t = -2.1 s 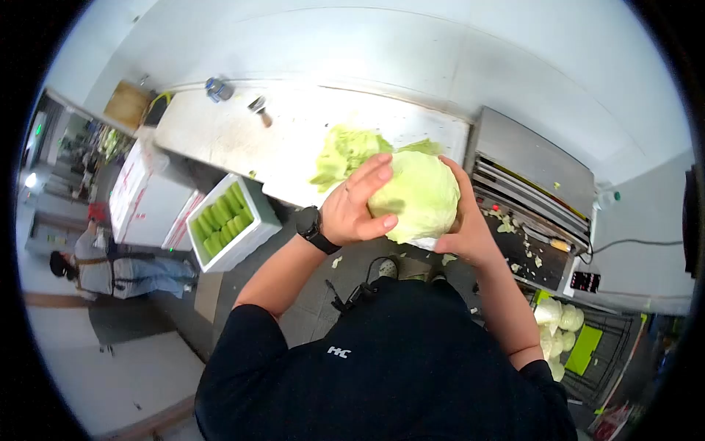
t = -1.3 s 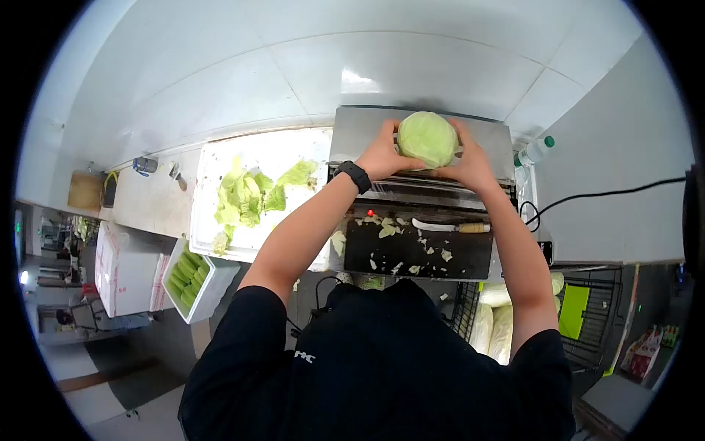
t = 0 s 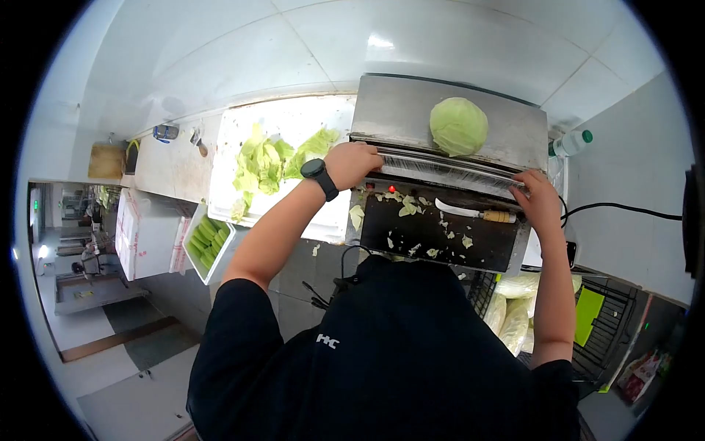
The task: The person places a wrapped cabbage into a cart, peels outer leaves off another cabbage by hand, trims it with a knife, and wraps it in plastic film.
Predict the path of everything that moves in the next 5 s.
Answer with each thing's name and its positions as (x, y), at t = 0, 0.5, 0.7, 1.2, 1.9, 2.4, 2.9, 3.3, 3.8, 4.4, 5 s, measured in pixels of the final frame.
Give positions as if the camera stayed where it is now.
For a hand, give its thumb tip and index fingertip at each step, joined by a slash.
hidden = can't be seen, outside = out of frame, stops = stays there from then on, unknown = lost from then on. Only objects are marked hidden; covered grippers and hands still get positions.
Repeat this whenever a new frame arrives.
clear plastic wrap sheet: (446, 173) (451, 174) (450, 172) (456, 174) (453, 174) (452, 172) (456, 190) (474, 92) (462, 119) (461, 119) (463, 127)
left hand: (369, 164)/(375, 163) (380, 164)/(380, 164) (376, 161)/(377, 157) (380, 155)/(384, 150) (381, 150)/(381, 148) (382, 154)/(382, 152) (346, 170)/(349, 165) (356, 27)/(354, 26) (393, 48)/(392, 48) (378, 61)/(384, 56) (453, 85)/(448, 98)
right hand: (513, 190)/(516, 176) (465, 143)/(462, 97) (473, 144)/(465, 99) (530, 191)/(529, 179) (520, 197)/(521, 195) (523, 186)/(525, 180) (565, 215)/(566, 210) (590, 87)/(588, 88) (528, 80)/(530, 81) (535, 109)/(533, 106) (476, 95)/(470, 98)

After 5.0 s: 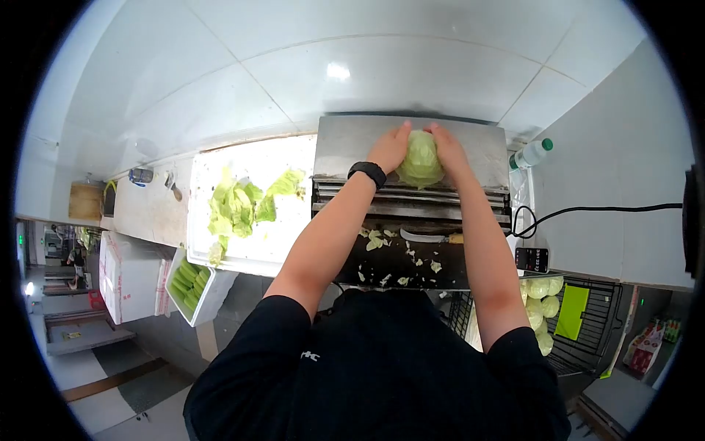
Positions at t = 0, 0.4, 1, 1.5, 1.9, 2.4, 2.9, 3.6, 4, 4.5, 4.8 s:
pale green round cabbage: (420, 158) (419, 157) (422, 158) (421, 158) (421, 157) (423, 172) (423, 260) (423, 272) (371, 303) (354, 343) (366, 383)
clear plastic wrap sheet: (420, 158) (419, 157) (422, 158) (421, 160) (421, 160) (424, 175) (423, 260) (422, 269) (370, 300) (339, 347) (365, 380)
left hand: (406, 118)/(403, 130) (399, 114)/(389, 114) (408, 126)/(400, 143) (401, 134)/(387, 144) (404, 142)/(386, 144) (423, 181)/(390, 155) (419, 284)/(400, 234) (421, 289)/(406, 250) (371, 319)/(342, 295) (301, 333)/(301, 328) (340, 346)/(344, 344)
right hand: (430, 124)/(426, 127) (453, 128)/(457, 127) (446, 135)/(446, 141) (446, 138)/(447, 134) (445, 150)/(457, 122) (424, 200)/(433, 142) (416, 284)/(447, 233) (413, 291)/(438, 249) (369, 321)/(384, 275) (370, 357)/(369, 312) (375, 399)/(377, 351)

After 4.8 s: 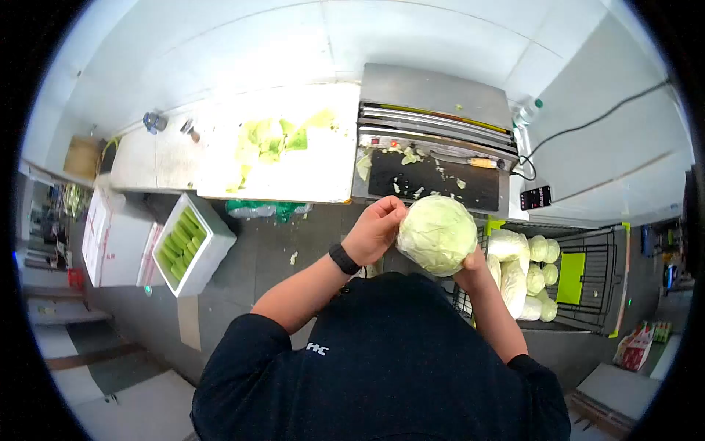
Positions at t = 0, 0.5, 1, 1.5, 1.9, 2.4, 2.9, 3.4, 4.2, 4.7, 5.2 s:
pale green round cabbage: (437, 235) (527, 295) (525, 350) (541, 327) (532, 330) (549, 351) (544, 324) (547, 321) (537, 337) (534, 310) (545, 308)
clear plastic wrap sheet: (435, 234) (527, 295) (525, 350) (541, 331) (543, 343) (548, 350) (541, 322) (547, 322) (537, 337) (534, 310) (545, 308)
left hand: (402, 207)/(405, 207) (541, 300)/(550, 264) (553, 306)/(560, 301) (541, 348)/(537, 288) (521, 349)/(530, 301) (541, 377)/(556, 319) (534, 336)/(553, 291) (537, 320)/(565, 301) (551, 337)/(549, 295) (551, 290)/(549, 282) (558, 296)/(558, 286)
right hand: (450, 254)/(438, 213) (507, 323)/(542, 272) (516, 386)/(556, 330) (551, 370)/(587, 355) (590, 346)/(580, 348) (584, 335)/(575, 335) (579, 313)/(561, 316) (558, 339)/(557, 335) (565, 324)/(558, 303) (552, 311)/(557, 296) (537, 331)/(569, 299)

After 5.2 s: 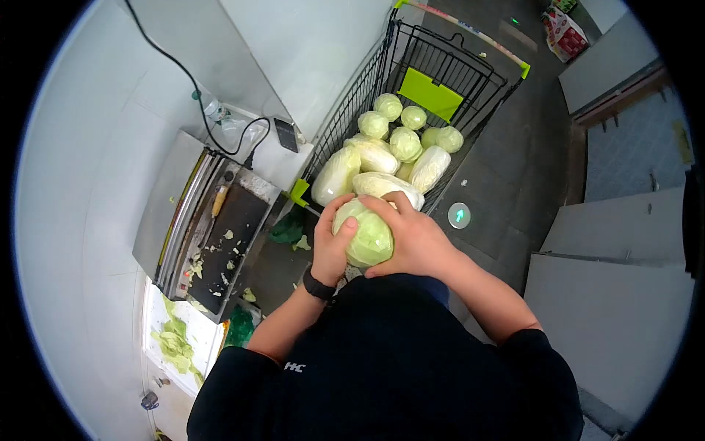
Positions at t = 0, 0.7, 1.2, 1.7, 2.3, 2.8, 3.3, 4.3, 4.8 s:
pale green round cabbage: (365, 233) (410, 134) (414, 119) (422, 121) (425, 125) (425, 125) hidden hidden hidden
clear plastic wrap sheet: (365, 233) (410, 134) (414, 119) (422, 121) (425, 125) (425, 125) hidden hidden hidden
left hand: (351, 214)/(352, 195) (408, 121)/(395, 118) (406, 141)/(386, 129) (410, 154)/(390, 138) (431, 158)/(413, 146) (380, 284)/(359, 274) outside (251, 418)/(250, 412) (249, 377)/(250, 374)
right hand: (374, 272)/(367, 197) (429, 146)/(405, 110) (419, 129)/(416, 105) (422, 126)/(422, 104) (430, 111)/(434, 93) (380, 169)/(376, 171) (341, 323)/(339, 315) (232, 388)/(229, 380) (238, 326)/(238, 322)

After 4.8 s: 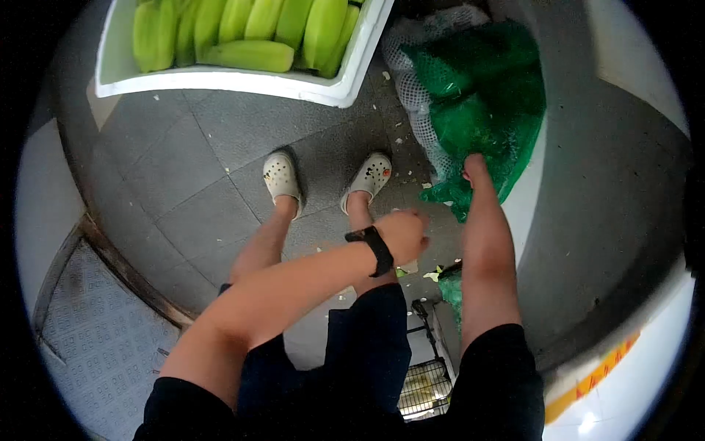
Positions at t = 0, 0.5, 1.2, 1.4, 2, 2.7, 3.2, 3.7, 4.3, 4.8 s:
green cabbage with loose outer leaves: (465, 123) (467, 120) (457, 141) (470, 159) outside outside outside outside (544, 422) (545, 431)
white foam net sleeve: hidden hidden (455, 129) (472, 140) (368, 426) outside outside outside (537, 414) (532, 425)
left hand: (419, 240)/(418, 225) (465, 224)/(462, 212) (446, 172)/(434, 136) (457, 207)/(458, 155) (185, 381)/(195, 373) outside/(223, 405) outside outside/(548, 431) (547, 412)/(569, 391) (547, 414)/(565, 403)
right hand: (467, 155)/(467, 152) (483, 126)/(488, 129) (464, 142)/(463, 138) (487, 180)/(475, 169) outside/(410, 413) outside outside outside (530, 410)/(534, 395) (533, 422)/(552, 415)

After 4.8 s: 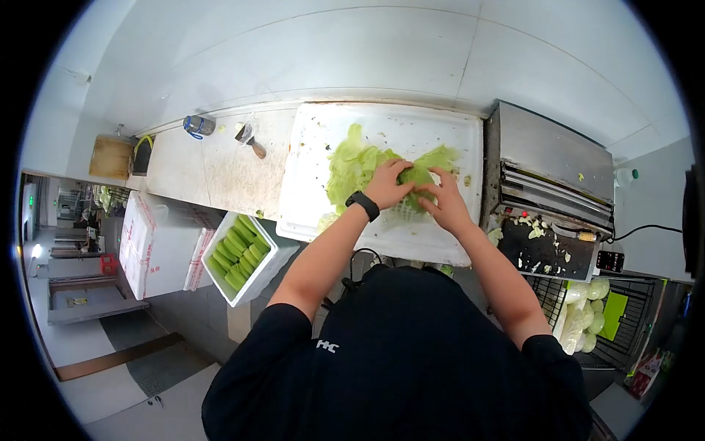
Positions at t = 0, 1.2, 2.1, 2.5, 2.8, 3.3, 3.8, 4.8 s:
green cabbage with loose outer leaves: (415, 186) (411, 200) (434, 195) (433, 197) (432, 197) (423, 203) (420, 203) (417, 217)
white foam net sleeve: (405, 207) (383, 209) (370, 185) (355, 154) (319, 154) stops
dark green cabbage leaf: hidden (397, 193) (344, 172) (324, 144) (318, 155) stops
light green cabbage leaf: hidden hidden hidden hidden hidden (412, 205) (408, 205) (381, 171)
left hand: (409, 184)/(408, 158) (387, 177)/(396, 171) (353, 183)/(345, 174) (370, 168)/(369, 150) (423, 201)/(431, 177) (407, 195)/(418, 185) (403, 199)/(416, 191) (360, 167)/(362, 163)
right hand: (418, 202)/(420, 174) (414, 213)/(419, 183) (433, 211)/(452, 178) (424, 215)/(461, 181) (426, 222)/(453, 176) (419, 222)/(446, 182) (415, 222)/(437, 182) (421, 243)/(434, 194)

